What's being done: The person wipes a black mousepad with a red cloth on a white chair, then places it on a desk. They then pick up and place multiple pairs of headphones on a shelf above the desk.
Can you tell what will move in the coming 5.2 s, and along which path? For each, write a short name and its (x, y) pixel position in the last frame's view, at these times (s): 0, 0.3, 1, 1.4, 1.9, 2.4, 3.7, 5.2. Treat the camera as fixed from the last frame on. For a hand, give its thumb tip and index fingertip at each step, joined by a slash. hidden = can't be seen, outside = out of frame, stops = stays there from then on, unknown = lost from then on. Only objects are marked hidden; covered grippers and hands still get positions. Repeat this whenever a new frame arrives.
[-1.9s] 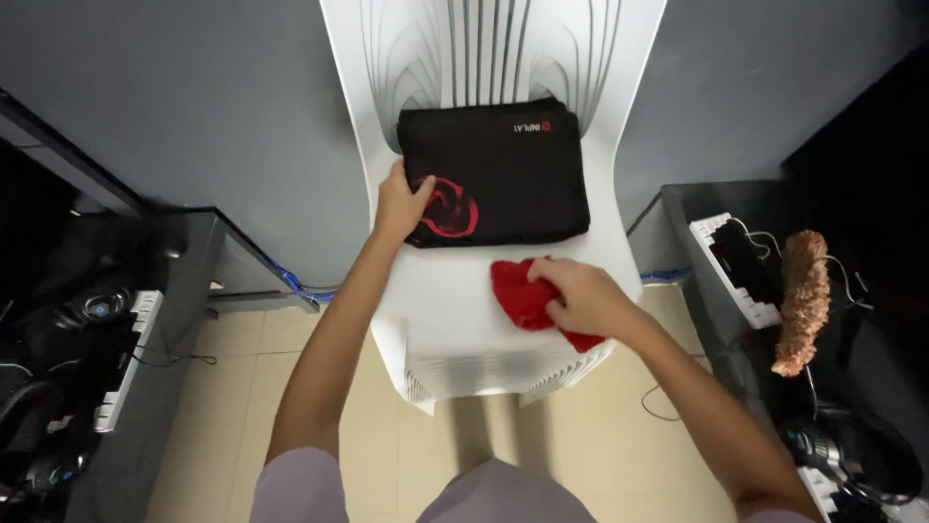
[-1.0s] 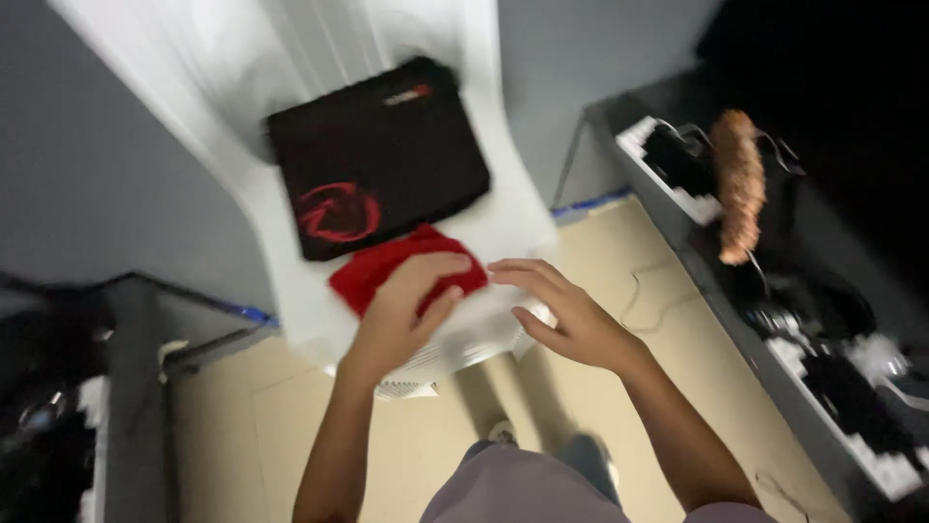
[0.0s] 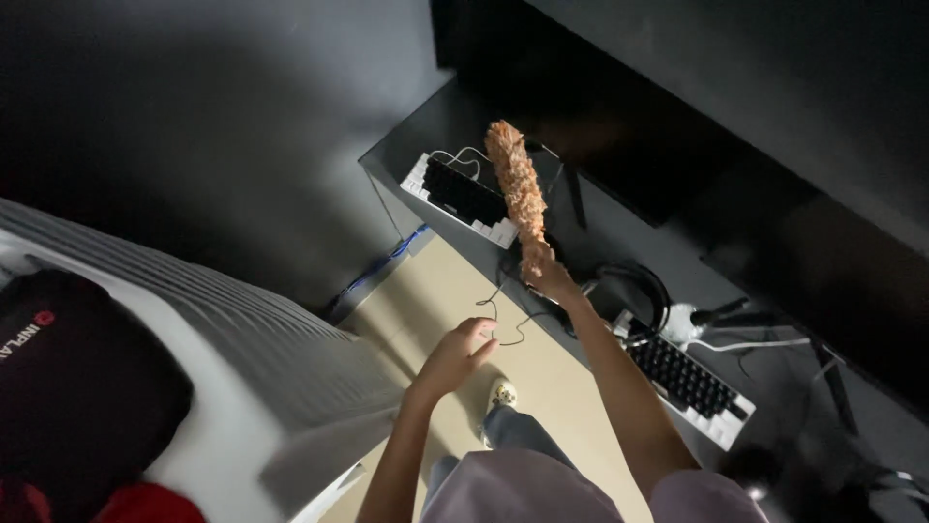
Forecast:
orange fluffy duster: (518, 195) (507, 193) (431, 290) (551, 380) outside (611, 432) (652, 310) (617, 292)
black headset: (624, 302) (624, 302) (624, 302) (624, 302) (624, 302) (624, 302) (593, 274) (813, 200)
left hand: (497, 342)/(493, 324) (484, 332)/(484, 319) (477, 332)/(464, 311) (544, 453)/(539, 423) outside/(628, 516) (569, 399)/(574, 390) (562, 287)/(559, 275) (679, 317)/(675, 231)
right hand: (526, 269)/(541, 242) (510, 248)/(515, 255) (481, 396)/(497, 343) (529, 476)/(558, 450) outside (600, 506)/(617, 485) (615, 371)/(649, 360) (740, 316)/outside

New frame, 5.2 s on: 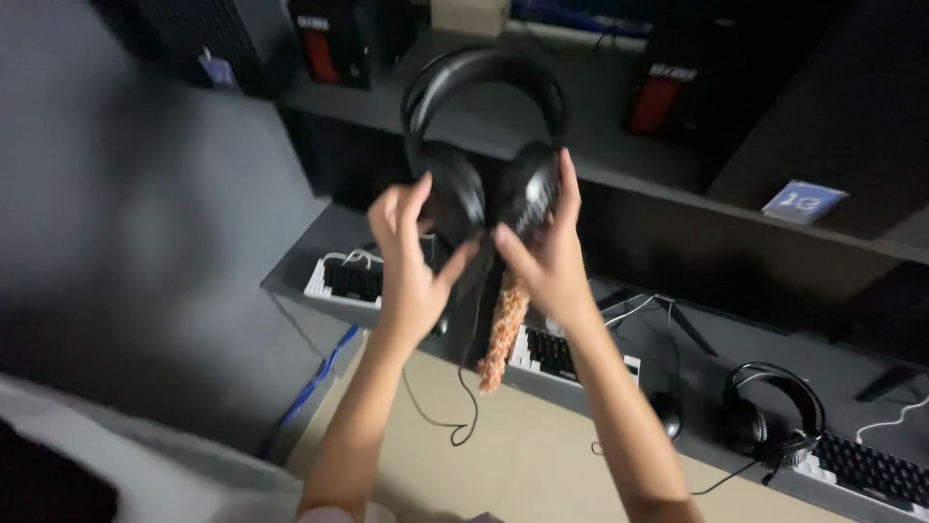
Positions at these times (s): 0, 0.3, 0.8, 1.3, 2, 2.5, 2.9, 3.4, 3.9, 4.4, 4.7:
black headset: (486, 153) (506, 99) (521, 99) (521, 99) (521, 99) (521, 99) (521, 99) (521, 99) (521, 99) (521, 99) hidden
black headset: (772, 414) (772, 414) (772, 414) (772, 414) (771, 430) (794, 444) (836, 480) outside outside outside outside
left hand: (472, 248)/(422, 182) (492, 143)/(455, 78) (507, 186)/(492, 146) (718, 424)/(744, 407) (728, 459)/(704, 411) (744, 460)/(714, 434) (760, 487)/(725, 449) (883, 495)/(860, 405) outside outside outside
right hand: (500, 233)/(569, 156) (526, 126)/(582, 75) (538, 202)/(600, 130) (744, 432)/(751, 413) (743, 493)/(796, 467) (768, 496)/(812, 488) outside outside outside outside outside

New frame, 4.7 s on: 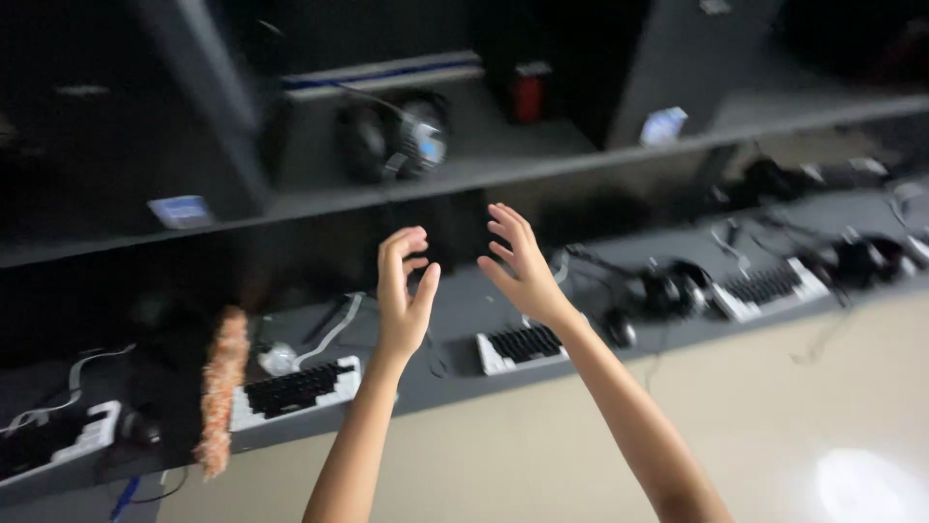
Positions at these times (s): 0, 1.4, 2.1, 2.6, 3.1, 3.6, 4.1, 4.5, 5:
black headset: (675, 288) (688, 303) (709, 298) (795, 267) (878, 116) (779, 67) (792, 58) stops
left hand: (435, 264)/(417, 232) (661, 329)/(641, 311) (698, 337)/(670, 314) (791, 327)/(748, 299) (850, 214)/(829, 163) (779, 129)/(771, 65) (858, 184)/(859, 161) (892, 304)/(887, 292) (919, 334)/(909, 324)
right hand: (482, 261)/(494, 208) (681, 354)/(705, 332) (703, 339)/(717, 319) (781, 324)/(814, 286) (845, 197)/(916, 136) (779, 98)/(809, 54) (827, 193)/(851, 146) (905, 306)/(914, 274) outside

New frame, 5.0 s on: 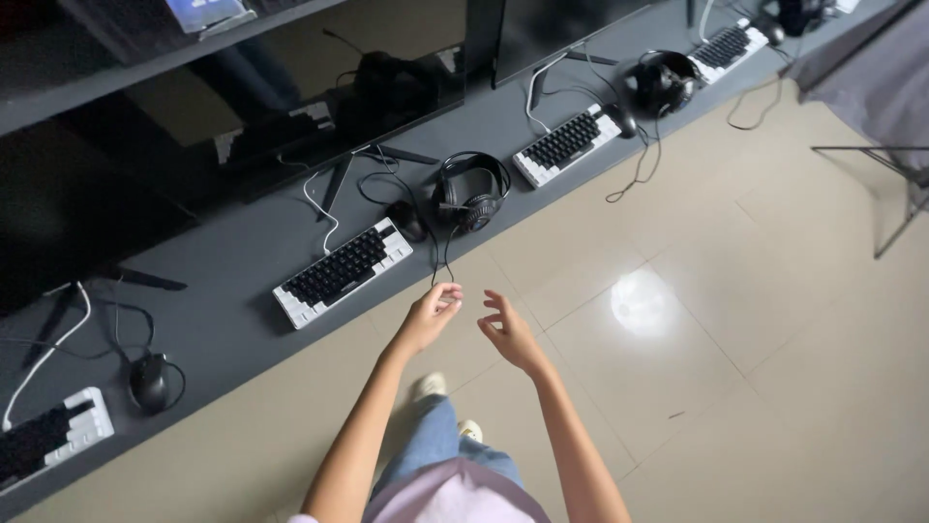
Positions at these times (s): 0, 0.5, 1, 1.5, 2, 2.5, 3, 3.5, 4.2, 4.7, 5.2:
black headset: (470, 190) (470, 190) (462, 181) (502, 170) (567, 3) outside outside outside hidden hidden hidden
left hand: (458, 305)/(459, 289) (422, 235)/(420, 228) (444, 206)/(423, 191) (492, 216)/(459, 206) (555, 123)/(498, 71) outside outside (663, 64)/(666, 15) (644, 134)/(633, 128) (616, 110)/(604, 97) (638, 94)/(619, 72)
right hand: (480, 323)/(486, 292) (461, 242)/(474, 217) (452, 227)/(474, 198) (517, 226)/(528, 172) (581, 114)/(626, 29) outside outside (659, 70)/(667, 1) (675, 151)/(671, 139) (653, 113)/(664, 104) (659, 89)/(665, 78)

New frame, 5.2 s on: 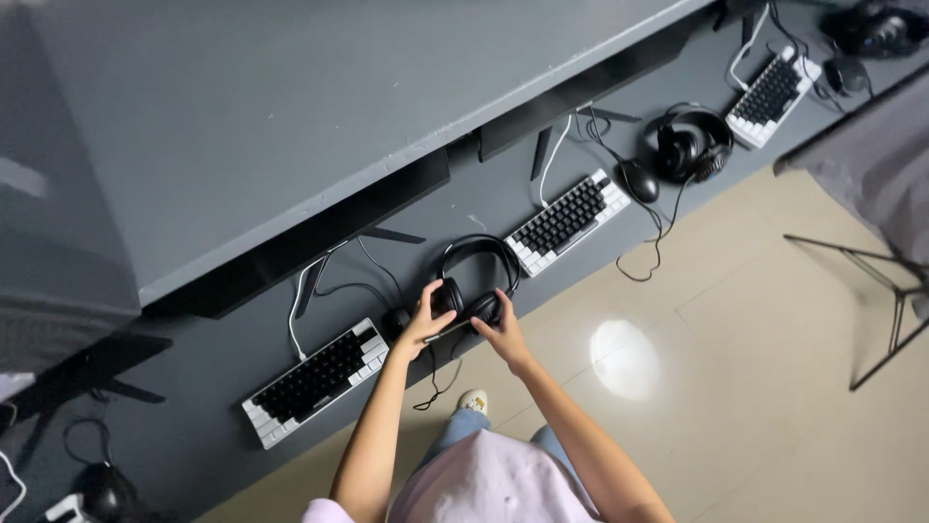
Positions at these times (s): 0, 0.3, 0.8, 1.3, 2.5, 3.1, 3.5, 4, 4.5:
black headset: (476, 282) (485, 318) (505, 365) (461, 295) (283, 57) hidden hidden hidden hidden
black headset: (690, 144) (690, 144) (690, 144) (690, 144) (690, 144) (690, 144) (690, 144) (675, 165) (668, 171)
left hand: (454, 314)/(438, 278) (473, 363)/(446, 328) (503, 434)/(461, 399) (477, 446)/(391, 442) (572, 330)/(582, 295) (725, 276)/(723, 263) (685, 228)/(674, 217) (633, 191)/(618, 176) (646, 197)/(618, 175)
right hand: (471, 321)/(495, 288) (503, 361)/(513, 315) (557, 409)/(552, 349) (565, 382)/(605, 280) (583, 306)/(588, 226) (745, 288)/(750, 250) (735, 259)/(737, 229) (671, 195)/(692, 170) (668, 199)/(677, 177)

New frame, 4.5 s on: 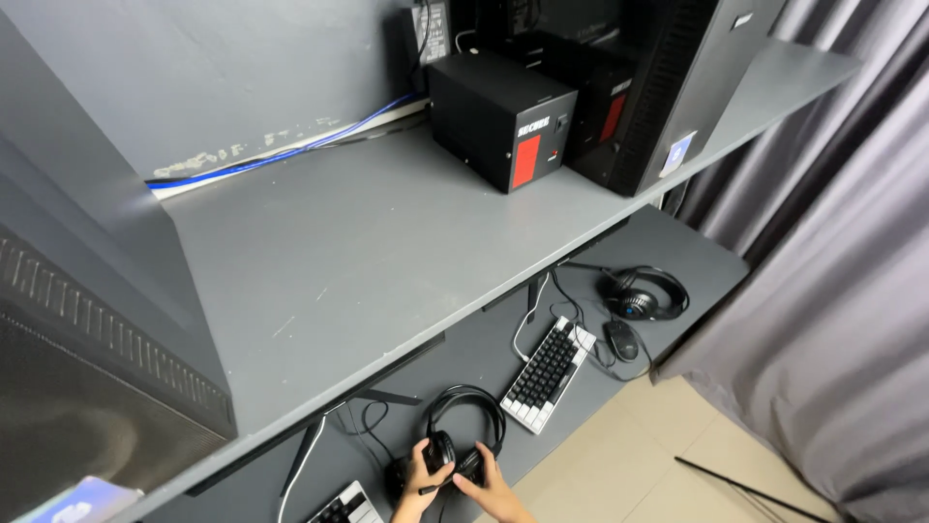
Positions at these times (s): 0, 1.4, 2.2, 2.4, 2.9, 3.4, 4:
black headset: (462, 437) (530, 319) (376, 194) (378, 203) (378, 203) hidden hidden
left hand: (454, 461)/(427, 433) (548, 460)/(447, 405) (372, 265)/(305, 216) (421, 321)/(380, 268) (666, 371)/(673, 330) (710, 330)/(707, 302) (621, 319)/(613, 277)
right hand: (456, 477)/(478, 440) (598, 434)/(653, 310) (429, 225)/(450, 148) (469, 289)/(489, 191) (666, 362)/(668, 295) (712, 325)/(714, 298) (649, 319)/(675, 305)

